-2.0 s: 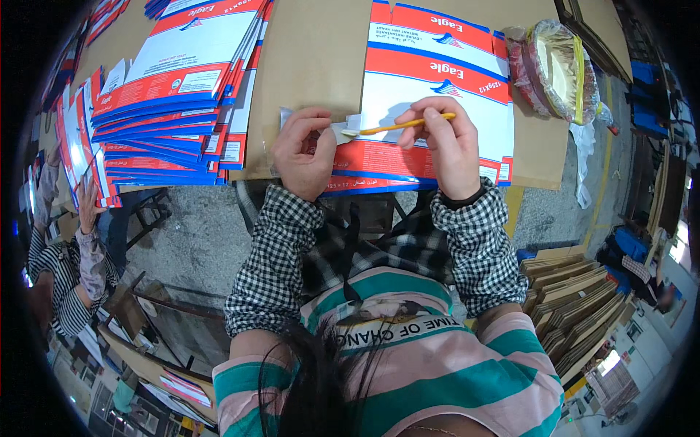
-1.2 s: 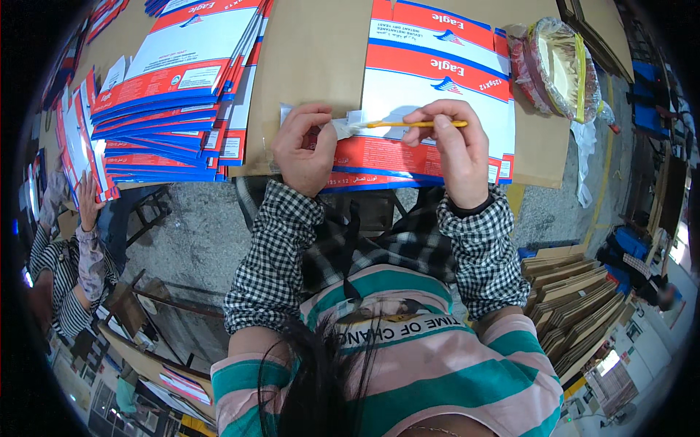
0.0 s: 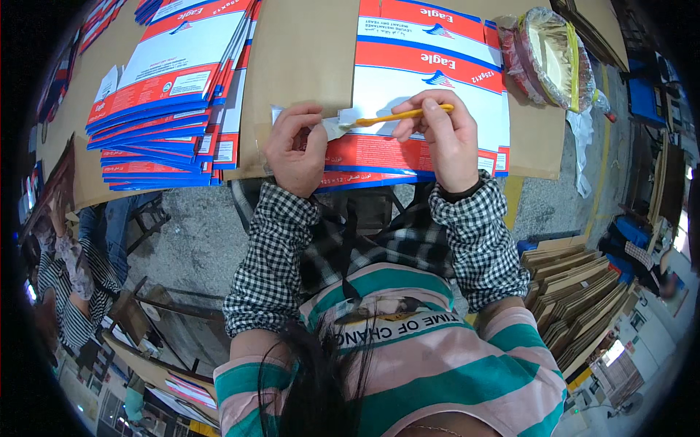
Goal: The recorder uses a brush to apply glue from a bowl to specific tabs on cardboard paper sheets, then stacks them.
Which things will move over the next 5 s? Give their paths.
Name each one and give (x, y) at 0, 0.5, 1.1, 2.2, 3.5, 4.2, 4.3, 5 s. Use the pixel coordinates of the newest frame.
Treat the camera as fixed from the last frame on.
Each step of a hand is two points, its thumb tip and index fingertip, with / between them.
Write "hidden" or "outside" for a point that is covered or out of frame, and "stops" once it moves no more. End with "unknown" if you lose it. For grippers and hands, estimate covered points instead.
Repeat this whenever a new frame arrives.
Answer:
yellow-handled glue brush: (394, 117) (391, 109) (394, 107) (391, 100) (391, 110) (389, 121) (421, 119) (515, 169)
red, white and blue Eagle carton sheet: (422, 93) (419, 93) (420, 93) (419, 92) (421, 93) (423, 95) (422, 95) (409, 84)
left hand: (319, 124)/(318, 118) (318, 125)/(318, 118) (319, 124)/(318, 117) (320, 124)/(319, 117) (321, 122)/(322, 116) (322, 120)/(321, 115) (321, 118)/(322, 114) (313, 104)/(295, 86)
right hand: (434, 101)/(416, 102) (433, 87)/(414, 91) (433, 85)/(415, 89) (418, 86)/(405, 89) (427, 86)/(411, 94) (426, 101)/(412, 106) (468, 101)/(451, 107) (557, 177)/(546, 169)

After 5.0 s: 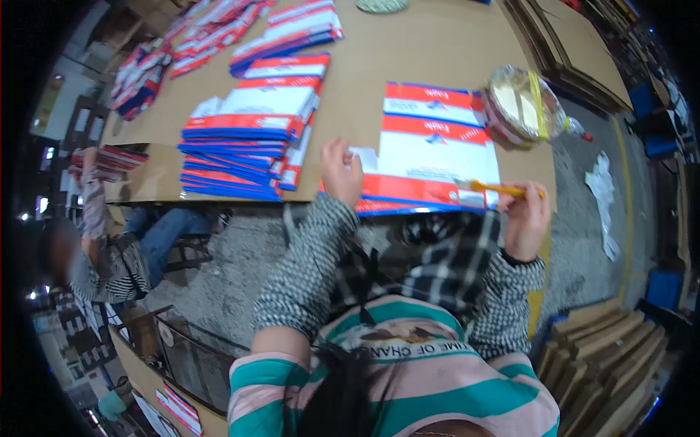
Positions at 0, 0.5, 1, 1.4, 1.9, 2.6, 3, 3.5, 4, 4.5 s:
yellow-handled glue brush: (498, 189) (505, 180) (503, 191) (500, 184) (526, 174) (527, 163) (514, 146) (507, 138) (489, 124) (521, 145)
red, white and blue Eagle carton sheet: (427, 152) (423, 145) (423, 150) (425, 150) (405, 125) (265, 67) (258, 106) (274, 94) stops
left hand: (355, 159)/(343, 145) (331, 185)/(306, 185) (334, 192)/(315, 191) (334, 189)/(327, 188) (303, 164)/(308, 158) (186, 141)/(186, 134) (181, 140)/(183, 142) (216, 108)/(202, 109) (296, 54)/(288, 30) (313, 33)/(316, 19)
right hand: (534, 186)/(523, 183) (546, 183)/(535, 177) (542, 190)/(528, 186) (541, 183)/(527, 179) (575, 184)/(561, 175) (576, 172)/(560, 165) (566, 151)/(546, 144) (556, 139)/(536, 134) (535, 118)/(520, 115) (561, 145)/(548, 141)

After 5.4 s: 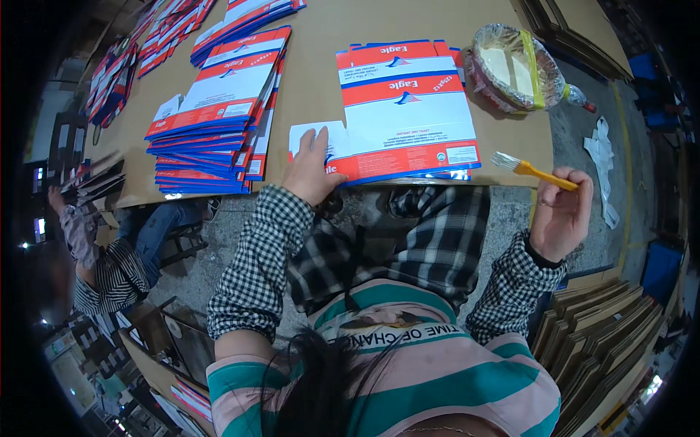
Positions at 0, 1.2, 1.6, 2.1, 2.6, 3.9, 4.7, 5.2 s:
yellow-handled glue brush: (536, 173) (392, 131) (385, 139) (387, 142) (416, 125) (446, 109) (382, 139) (386, 138)
left hand: (339, 173)/(319, 133) (327, 161)/(325, 151) stops
right hand: (589, 189)/(576, 178) (425, 111)/(412, 117) (413, 117)/(401, 125) (417, 126)/(406, 132) (457, 110)/(445, 113) (488, 86)/(477, 91) (409, 117)/(400, 125) (412, 121)/(401, 127)

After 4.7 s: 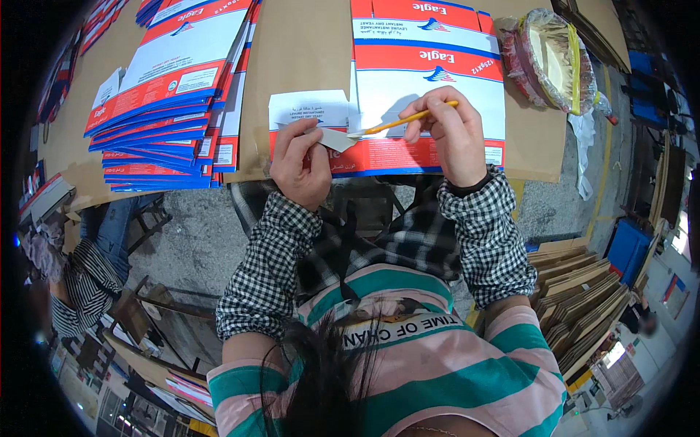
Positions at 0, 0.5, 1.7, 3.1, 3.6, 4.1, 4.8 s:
yellow-handled glue brush: (400, 121) (406, 120) (403, 118) (408, 113) (417, 117) (478, 127) (532, 171)
left hand: (316, 139)/(318, 131) (315, 139)/(319, 131) (316, 141)/(317, 132) (316, 140)/(321, 130) (318, 140)/(322, 130) (326, 125)/(325, 116) (297, 157)/(281, 173)
right hand: (439, 98)/(425, 106) (442, 105)/(428, 110) (442, 99)/(427, 104) (449, 89)/(432, 100) (454, 93)/(439, 101) (535, 119)/(519, 117) (583, 184)/(569, 181)

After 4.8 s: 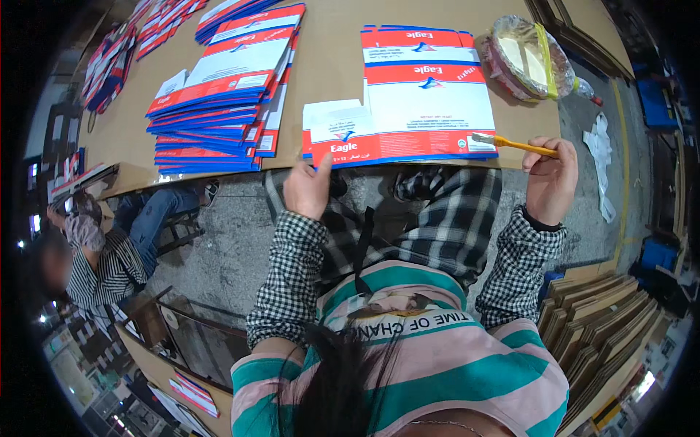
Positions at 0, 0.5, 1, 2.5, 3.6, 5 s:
yellow-handled glue brush: (516, 145) (554, 146) (559, 121) (513, 90) (513, 83) (564, 166)
red, white and blue Eagle carton sheet: (420, 99) (375, 62) (218, 61) (230, 56) (247, 51) (247, 51)
red, white and blue Eagle carton sheet: hidden outside outside outside outside (407, 94)
left hand: (324, 158)/(310, 172) (262, 135)/(272, 125) (159, 106)/(162, 103) (231, 40)/(214, 39) (257, 29)/(248, 13) (432, 151)/(432, 131)
right hand: (566, 147)/(551, 146) (600, 156)/(585, 154) (601, 131)/(586, 133) (553, 87)/(538, 87) (553, 78)/(541, 81) (604, 179)/(590, 176)

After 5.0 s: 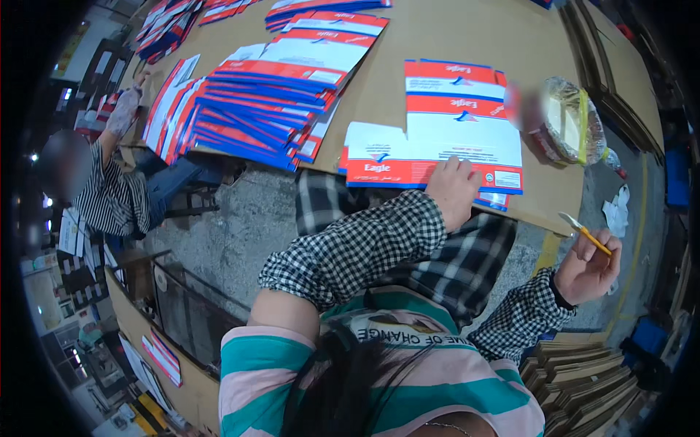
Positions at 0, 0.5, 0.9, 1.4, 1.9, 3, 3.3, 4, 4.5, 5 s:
yellow-handled glue brush: (586, 234) (542, 201) (505, 179) (498, 169) (483, 162) (581, 120) (583, 124) (448, 142) (445, 145) (447, 151)
left hand: (467, 192)/(472, 173) (385, 175)/(376, 136) (388, 173)/(379, 132) (391, 171)/(387, 138) (389, 166)/(389, 145) (379, 162)/(380, 141) (378, 164)/(377, 144) (386, 161)/(384, 157) stops
right hand: (620, 253)/(608, 248) (595, 213)/(580, 206) (561, 178)/(545, 176) (547, 165)/(532, 164) (526, 155)/(513, 157) (599, 113)/(589, 116) (607, 122)/(597, 123) (478, 123)/(467, 130) (469, 126)/(460, 133) (473, 133)/(463, 139)

